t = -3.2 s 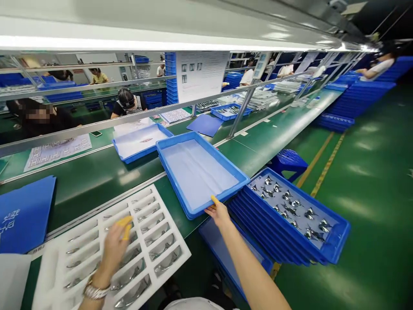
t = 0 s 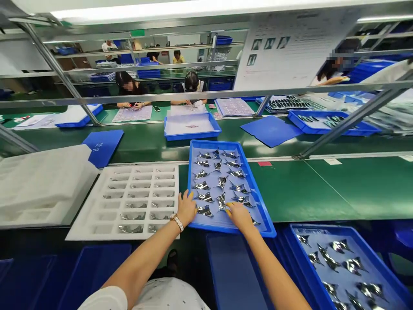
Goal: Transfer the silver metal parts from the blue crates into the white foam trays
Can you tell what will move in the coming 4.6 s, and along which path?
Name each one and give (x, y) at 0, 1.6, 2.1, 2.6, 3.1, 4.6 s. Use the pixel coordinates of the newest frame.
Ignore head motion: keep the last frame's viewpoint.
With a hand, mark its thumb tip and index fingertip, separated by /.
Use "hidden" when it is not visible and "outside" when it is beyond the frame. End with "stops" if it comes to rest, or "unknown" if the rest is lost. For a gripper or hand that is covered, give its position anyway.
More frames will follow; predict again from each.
silver metal part: (204, 210) (108, 206) (107, 207) (108, 201) (106, 202) (110, 199)
left hand: (195, 211)/(197, 207) (88, 211)/(93, 211) (96, 206)/(98, 206) (102, 204)/(103, 198) (97, 205)/(101, 197) (106, 196)/(105, 191)
right hand: (229, 208)/(226, 205) (181, 200)/(177, 199) (114, 205)/(117, 208) (117, 203)/(118, 207) (117, 204)/(116, 207) (209, 201)/(208, 203)

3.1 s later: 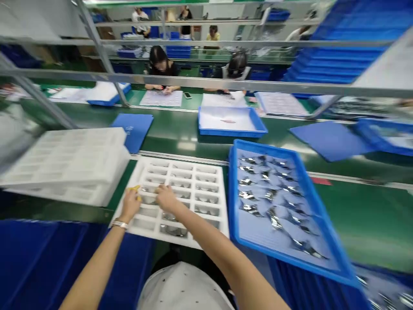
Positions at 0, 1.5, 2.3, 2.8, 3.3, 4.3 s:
silver metal part: (250, 208) (250, 208) (253, 210) (145, 199) (130, 218) (134, 213)
silver metal part: (308, 249) (308, 249) (235, 228) (188, 215) (152, 211) (153, 212)
left hand: (136, 197)/(139, 188) (149, 191)/(147, 185) (249, 207)/(246, 208) (138, 211)/(142, 214) (116, 230)/(118, 236) (121, 225)/(124, 230)
right hand: (158, 201)/(156, 203) (267, 220)/(262, 221) unknown

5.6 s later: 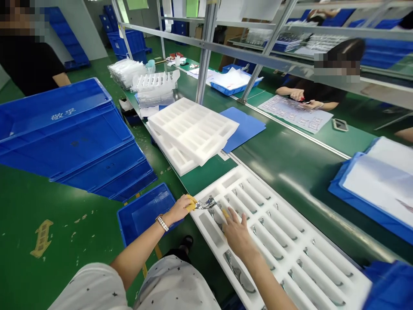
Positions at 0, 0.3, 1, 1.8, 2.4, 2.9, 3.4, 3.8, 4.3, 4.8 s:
silver metal part: (206, 204) (205, 203) (207, 205) (214, 228) stops
silver metal part: outside outside outside outside outside outside outside outside outside (210, 195)
right hand: (233, 231)/(226, 234) (235, 231)/(229, 236) (232, 231)/(226, 235) (228, 243)/(222, 244) (221, 239)/(214, 238) (224, 250)/(223, 245) outside outside unknown

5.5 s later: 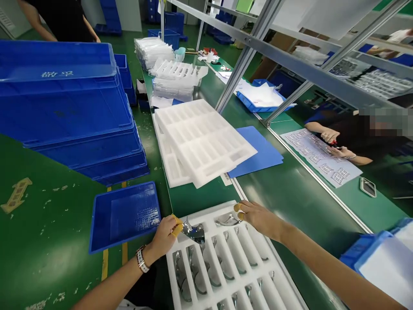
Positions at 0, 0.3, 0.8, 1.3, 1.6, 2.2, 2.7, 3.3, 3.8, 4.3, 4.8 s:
left hand: (181, 224)/(180, 232) (180, 224)/(178, 233) (184, 225)/(184, 231) (181, 224)/(181, 232) (181, 224)/(181, 233) (182, 224)/(180, 233) (179, 225)/(181, 232) (173, 232)/(175, 239) (167, 218)/(171, 214) (176, 224)/(181, 225) (177, 231)/(180, 223)
right hand: (245, 216)/(243, 222) (240, 214)/(234, 216) (246, 215)/(246, 222) (243, 213)/(241, 219) (241, 213)/(240, 219) (240, 217)/(240, 223) (212, 239)/(207, 241) (205, 245)/(202, 246) (206, 227)/(205, 236) (211, 225)/(209, 234) (207, 226)/(203, 227)

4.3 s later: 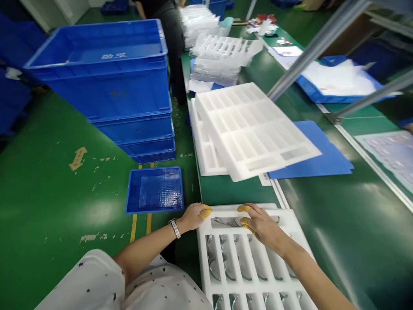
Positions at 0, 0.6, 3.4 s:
white foam tray: (255, 127) (255, 127) outside
left hand: (208, 211)/(212, 212) (209, 217)/(212, 211) (142, 205)/(145, 203)
right hand: (247, 221)/(243, 229) (243, 221)/(238, 220) unknown

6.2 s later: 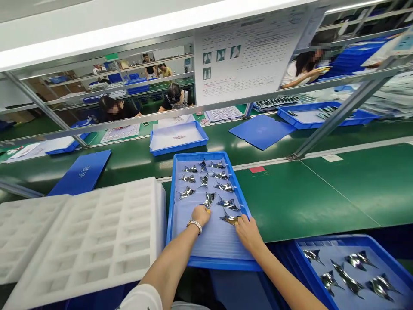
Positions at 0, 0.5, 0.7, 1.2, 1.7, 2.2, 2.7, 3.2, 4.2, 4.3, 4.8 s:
silver metal part: (208, 201) (126, 211) (101, 237) (97, 249) (100, 251) (101, 248) (102, 248) (102, 246) (128, 250) stops
silver metal part: (230, 219) (167, 237) (122, 269) (132, 264) (135, 266) stops
left hand: (210, 211)/(208, 213) (110, 220)/(113, 228) (82, 250)/(87, 259) (81, 259)/(86, 268) (85, 260)/(88, 270) (86, 258)/(89, 268) (87, 259)/(91, 266) (86, 259)/(88, 270) (99, 245)/(108, 245) (103, 247)/(111, 243) (105, 248)/(112, 242)
right hand: (237, 225)/(234, 228) (179, 247)/(177, 246) (135, 261)/(135, 270) (146, 255)/(144, 268) (148, 256)/(146, 269) (149, 256)/(147, 267) (148, 260)/(147, 272) (148, 262)/(148, 270) (146, 241)/(145, 249) (146, 241)/(146, 250) (144, 244)/(143, 249)

